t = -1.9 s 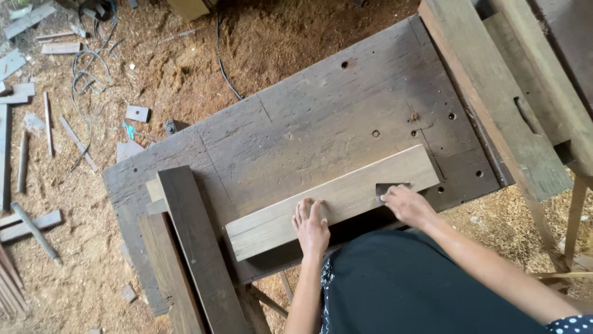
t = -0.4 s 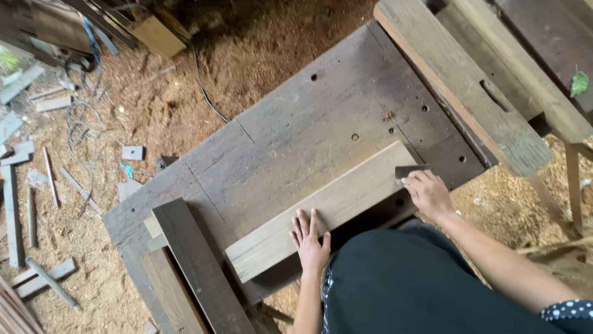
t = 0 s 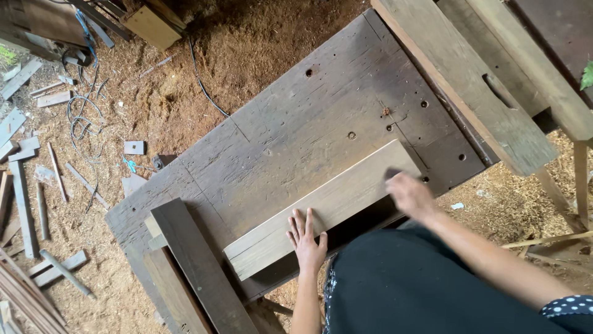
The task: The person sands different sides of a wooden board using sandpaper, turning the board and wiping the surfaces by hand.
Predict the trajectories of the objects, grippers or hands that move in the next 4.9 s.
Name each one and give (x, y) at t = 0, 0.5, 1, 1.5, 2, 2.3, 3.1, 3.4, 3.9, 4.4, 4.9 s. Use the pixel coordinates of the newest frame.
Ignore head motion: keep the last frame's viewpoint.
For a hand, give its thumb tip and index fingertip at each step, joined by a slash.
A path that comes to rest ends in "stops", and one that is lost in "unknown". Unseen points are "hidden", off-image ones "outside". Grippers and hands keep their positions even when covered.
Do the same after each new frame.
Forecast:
dark piece of sandpaper: (395, 175) (375, 170) (374, 156) (360, 164) (361, 168) (319, 211) (376, 182) (392, 176) (397, 178) (378, 194) (386, 190)
left hand: (324, 235)/(308, 210) (330, 229)/(313, 212) (316, 234)/(307, 218) (301, 245)/(298, 230) (305, 251)/(304, 234) (305, 244)/(304, 231) (323, 228)/(309, 207) (326, 239)/(316, 212) (329, 238)/(316, 209) stops
right hand: (392, 185)/(392, 183) (371, 189)/(375, 190) (371, 168)/(372, 171) (356, 177)/(356, 173) (360, 180)/(357, 177) (330, 213)/(324, 210) (371, 193)/(367, 192) (389, 193)/(387, 193) (398, 198)/(395, 189) (378, 208)/(373, 200) (382, 202)/(378, 198)

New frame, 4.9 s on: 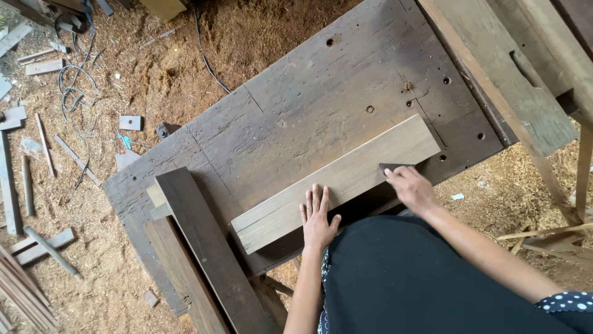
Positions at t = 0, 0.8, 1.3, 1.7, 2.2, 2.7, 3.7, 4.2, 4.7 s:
light wooden board: (335, 184) (332, 184) (331, 186) (332, 186) (321, 182) (315, 174) stops
dark piece of sandpaper: (395, 170) (399, 166) (409, 160) (398, 161) (380, 147) (356, 145) (359, 142) (367, 136) (376, 131)
left hand: (339, 218)/(324, 188) (323, 216)/(323, 176) (322, 216)/(320, 174) (315, 214)/(319, 174) (306, 203)/(313, 180) (303, 191)/(306, 170) (306, 188)/(306, 168) stops
right hand: (391, 182)/(386, 179) (387, 177)/(389, 178) (405, 172)/(402, 164) (390, 176)/(386, 166) (364, 174)/(365, 143) (340, 152)/(337, 155) (348, 154)/(341, 150) (379, 132)/(373, 129) (365, 142)/(360, 134)

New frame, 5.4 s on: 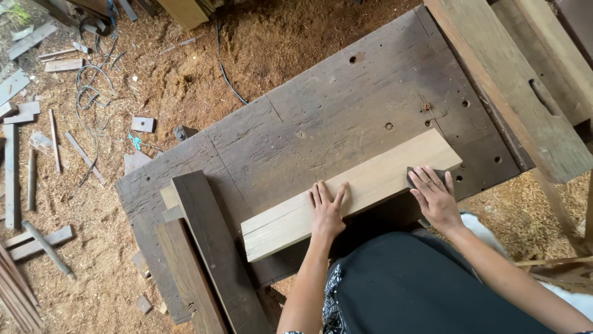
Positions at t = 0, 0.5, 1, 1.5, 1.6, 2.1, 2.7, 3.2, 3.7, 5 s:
light wooden board: (351, 193) (347, 194) (360, 188) (350, 195) (343, 197) (332, 205) (332, 205) (332, 205) (332, 205) (347, 194)
dark piece of sandpaper: (423, 177) (414, 187) (389, 176) (362, 184) (339, 201) (338, 210) (332, 208) (284, 226) (299, 216) (354, 186)
left hand: (339, 224)/(345, 186) (340, 223)/(340, 184) (337, 227)/(322, 209) (331, 230)/(322, 216) (327, 230)/(315, 211) (332, 228)/(334, 210) (325, 223)/(325, 216) (280, 241)/(280, 235) (303, 229)/(302, 226) (317, 234)/(300, 212)
right hand: (414, 192)/(411, 175) (406, 205)/(408, 181) (386, 188)/(384, 190) (362, 196)/(354, 193) (348, 215)/(333, 209) (347, 228)/(344, 210) (344, 211)/(342, 200) (335, 220)/(331, 211) (321, 226)/(311, 208) (353, 198)/(347, 190)

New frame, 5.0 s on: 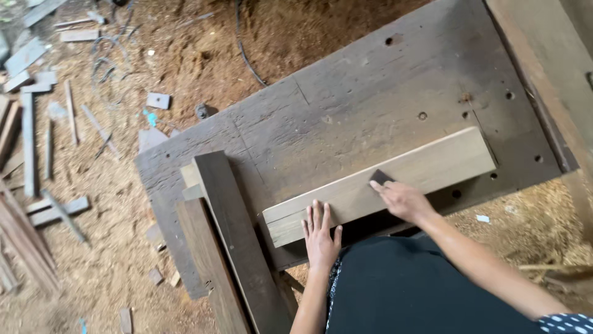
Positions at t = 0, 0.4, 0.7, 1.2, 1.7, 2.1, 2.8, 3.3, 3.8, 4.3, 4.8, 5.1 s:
light wooden board: (378, 186) (377, 183) (364, 191) (343, 200) (339, 203) (339, 198) (356, 190) (376, 193) (376, 184) (380, 182) (371, 186) (366, 188)
dark piece of sandpaper: (382, 179) (388, 166) (406, 157) (284, 201) (322, 193) (318, 205) (333, 201) (354, 195) (404, 162) (452, 133) (440, 133) (439, 133)
left hand: (340, 226)/(324, 203) (337, 220)/(317, 199) (321, 232)/(296, 216) (279, 247)/(272, 238) (266, 242)/(260, 229) (266, 237)/(262, 226) (300, 228)/(284, 199) (338, 230)/(335, 202) (360, 200)/(331, 178) (365, 210)/(342, 171) (364, 215)/(348, 168) (362, 212)/(348, 168)
right hand: (380, 192)/(374, 183) (389, 177)/(384, 158) (394, 173)/(393, 155) (291, 217)/(276, 203) (322, 212)/(317, 202) (317, 227)/(303, 209) (336, 216)/(326, 198) (359, 208)/(348, 195) (405, 172)/(400, 153) (443, 146)/(444, 126) (437, 149)/(431, 132) (436, 148)/(430, 130)

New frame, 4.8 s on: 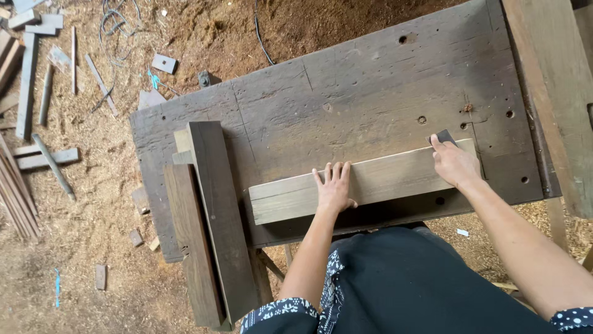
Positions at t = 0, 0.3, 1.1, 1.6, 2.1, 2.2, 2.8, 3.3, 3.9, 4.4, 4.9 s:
dark piece of sandpaper: (443, 139) (441, 139) (409, 178) (398, 162) (384, 163) (381, 165) (395, 161) (391, 173) (440, 160) (466, 148) (462, 148)
left hand: (354, 208)/(346, 161) (353, 205)/(346, 161) (350, 215)/(345, 163) (348, 212)/(344, 169) (346, 199)/(349, 175) (353, 203)/(350, 176) (364, 203)/(351, 184) (354, 185)/(347, 171) (344, 191)/(348, 174) stops
right hand: (437, 155)/(435, 137) (436, 154)/(434, 135) (401, 194)/(404, 170) (399, 167)/(404, 164) (385, 167)/(389, 165) (385, 170)/(387, 164) (401, 170)/(400, 169) (393, 190)/(393, 174) (421, 173)/(424, 151) (444, 156)/(446, 136) (446, 157)/(454, 135)

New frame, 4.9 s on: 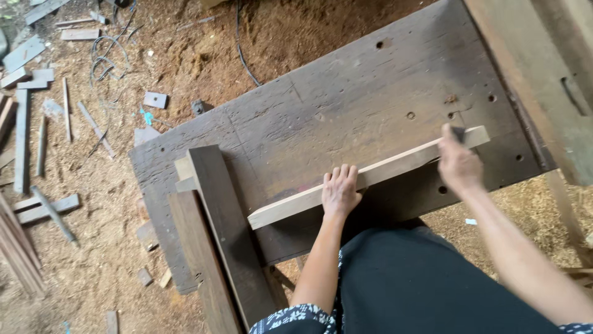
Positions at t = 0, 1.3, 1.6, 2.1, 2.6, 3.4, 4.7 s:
dark piece of sandpaper: (455, 135) (422, 142) (396, 162) (367, 172) (381, 157) (385, 158) (379, 163)
left hand: (352, 194)/(351, 175) (352, 192)/(352, 173) (362, 196)/(351, 166) (339, 210)/(311, 185) (320, 223)/(294, 196) unknown
right hand: (441, 145)/(444, 124) (424, 161)/(418, 146) (410, 175)/(399, 155) (375, 187)/(366, 166) (373, 181)/(370, 156) (384, 186)/(376, 142) (389, 180)/(362, 147)

